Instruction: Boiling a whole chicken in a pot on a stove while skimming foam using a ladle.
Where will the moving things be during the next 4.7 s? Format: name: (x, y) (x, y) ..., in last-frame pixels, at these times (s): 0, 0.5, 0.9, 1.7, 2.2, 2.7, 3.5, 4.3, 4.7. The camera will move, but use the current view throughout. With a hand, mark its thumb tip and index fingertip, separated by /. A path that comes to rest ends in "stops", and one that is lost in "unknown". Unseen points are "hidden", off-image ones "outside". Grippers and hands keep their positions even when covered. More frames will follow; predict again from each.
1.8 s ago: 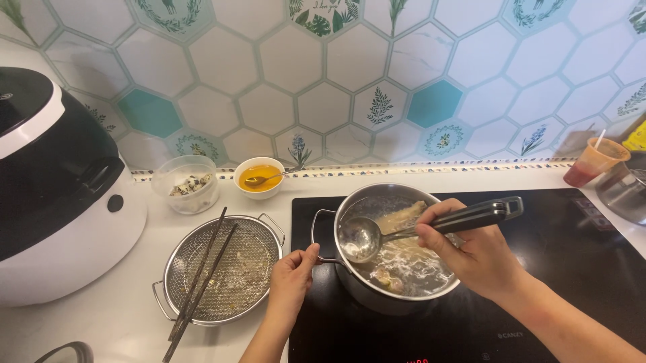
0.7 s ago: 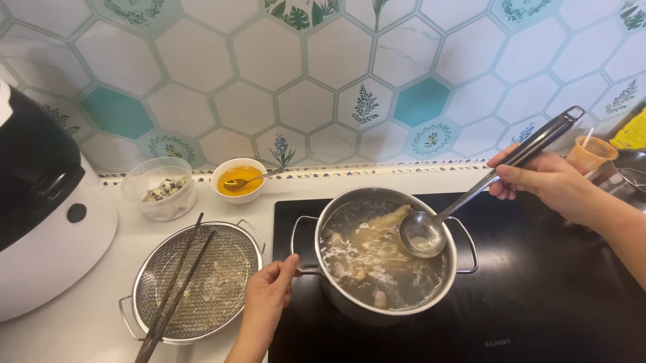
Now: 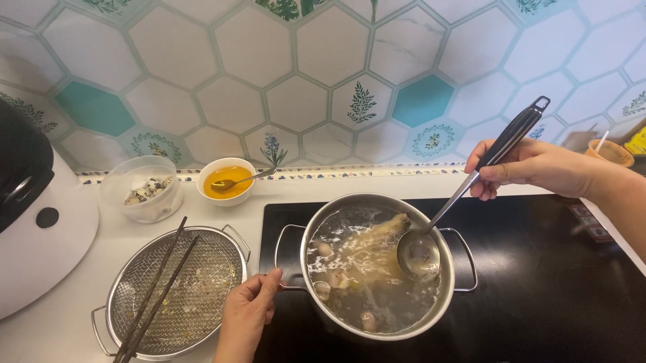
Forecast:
steel ladle with black handle: (467, 184) (468, 195) (468, 213) (417, 239) (386, 239) (365, 221) (391, 188) (463, 195) (394, 207)
left hand: (275, 273)/(283, 291) (274, 276)/(283, 293) (276, 278)/(284, 295) (275, 280)/(281, 299) (275, 280)/(280, 301) (274, 280)/(280, 301) (274, 281)/(281, 301) stops
right hand: (482, 172)/(469, 176) (483, 183)/(470, 186) (479, 203)/(472, 203) (428, 224)/(417, 225) (393, 218)/(389, 219) (371, 199)/(368, 202) (399, 166)/(395, 175) (491, 175)/(480, 182) (414, 185)/(409, 191)

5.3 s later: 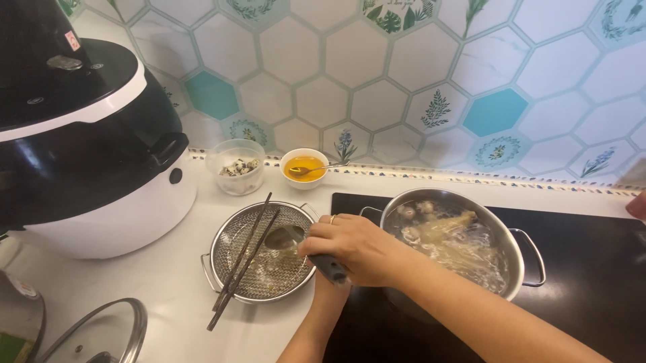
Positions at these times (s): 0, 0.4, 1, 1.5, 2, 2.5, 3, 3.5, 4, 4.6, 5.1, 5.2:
steel ladle with black handle: (306, 246) (472, 153) (527, 180) (505, 179) (486, 183) (474, 189) (462, 202) (463, 222) (518, 234) (561, 213) (567, 217) (570, 215)
left hand: (348, 224)/(343, 224) (352, 241)/(354, 260) (329, 230)/(339, 246) (357, 233)/(353, 236) (357, 235)/(353, 235) (357, 235)/(352, 234) (356, 235)/(352, 235) (357, 235)/(353, 235) (356, 236)/(352, 236) outside/(414, 355) outside (420, 353)/(399, 346)
right hand: (322, 266)/(302, 252) (491, 135)/(489, 136) (537, 158)/(539, 160) (510, 159)/(513, 159) (491, 165)/(495, 166) (479, 173)/(482, 174) (468, 191)/(469, 188) (472, 215)/(472, 210) (544, 222)/(538, 219) (586, 199)/(579, 199) (590, 203)/(581, 205) (593, 203)/(585, 204)

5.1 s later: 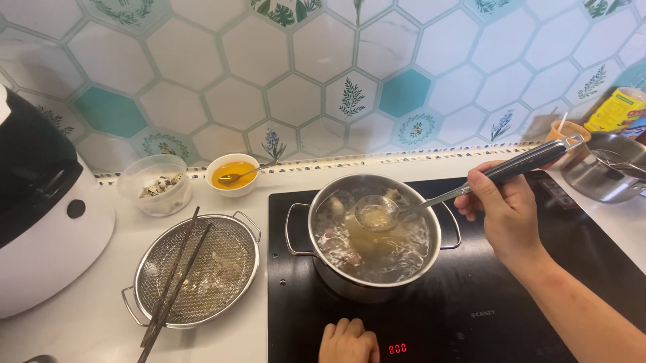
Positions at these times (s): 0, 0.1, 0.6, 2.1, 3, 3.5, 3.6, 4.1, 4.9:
steel ladle with black handle: (462, 190) (465, 187) (458, 188) (300, 199) (435, 154) (428, 163) (427, 163) (404, 165) (384, 179)
left hand: (380, 358)/(367, 358) (367, 344)/(347, 342) outside/(380, 362) (301, 249)/(302, 254) stops
right hand: (477, 174)/(471, 177) (480, 173)/(475, 175) (472, 172)/(468, 176) (307, 182)/(307, 186) (442, 133)/(444, 135) (430, 143)/(434, 147) (426, 141)/(432, 146) (404, 145)/(411, 148) (385, 165)/(389, 164)

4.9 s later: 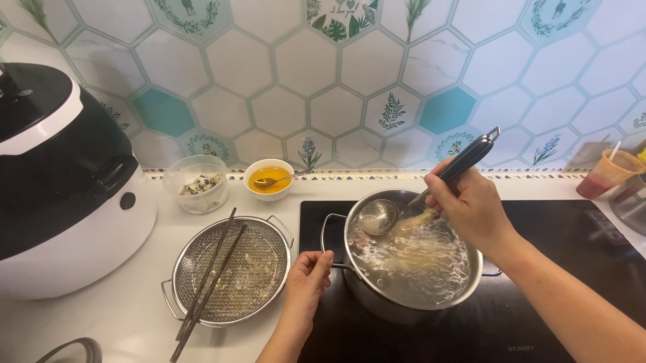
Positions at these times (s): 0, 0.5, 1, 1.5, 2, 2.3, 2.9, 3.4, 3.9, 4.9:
steel ladle with black handle: (426, 193) (418, 203) (420, 219) (443, 243) (513, 229) (514, 237) (461, 239) (432, 220) (423, 204) (451, 186)
right hand: (429, 178)/(432, 178) (424, 194)/(426, 190) (428, 213)/(429, 206) (456, 240)/(451, 235) (533, 220)/(524, 215) (535, 228)/(525, 222) (477, 229)/(469, 223) (443, 209)/(438, 204) (432, 187)/(429, 187) (460, 169)/(457, 175)

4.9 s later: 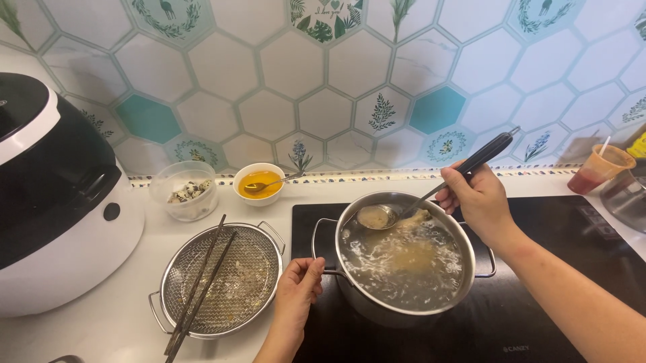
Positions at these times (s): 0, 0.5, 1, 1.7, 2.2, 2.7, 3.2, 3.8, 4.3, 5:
steel ladle with black handle: (439, 188) (459, 188) (488, 193) (291, 237) (298, 220) (518, 169) (500, 174) (487, 180) (481, 193) (444, 211)
left hand: (320, 260)/(319, 268) (320, 260)/(319, 267) (319, 260)/(319, 268) (319, 263)/(319, 272) (315, 262)/(317, 269) (314, 259)/(323, 273) (308, 246)/(306, 240) (309, 247)/(308, 240) stops
right hand: (447, 171)/(445, 176) (469, 171)/(467, 181) (502, 177)/(497, 181) (298, 227)/(298, 219) (312, 230)/(310, 219) (539, 165)/(526, 158) (517, 172)/(502, 167) (498, 174)/(486, 175) (496, 182)/(484, 184) (459, 188)/(451, 195)

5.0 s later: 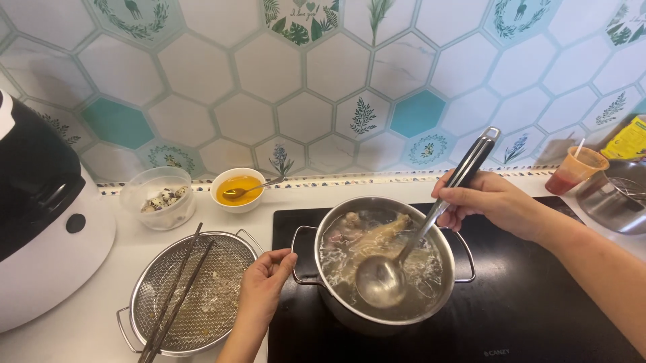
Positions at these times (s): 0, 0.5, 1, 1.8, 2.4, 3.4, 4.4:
steel ladle with black handle: (430, 219) (463, 181) (443, 186) (417, 192) (403, 196) (390, 223) (431, 258)
left hand: (293, 257)/(293, 253) (294, 258)/(285, 277) (294, 258)/(290, 272) stops
right hand: (446, 195)/(437, 203) (477, 160)/(469, 168) (453, 164)/(448, 171) (425, 174)/(422, 177) (407, 178)/(407, 178) (398, 213)/(396, 206) (450, 256)/(439, 245)

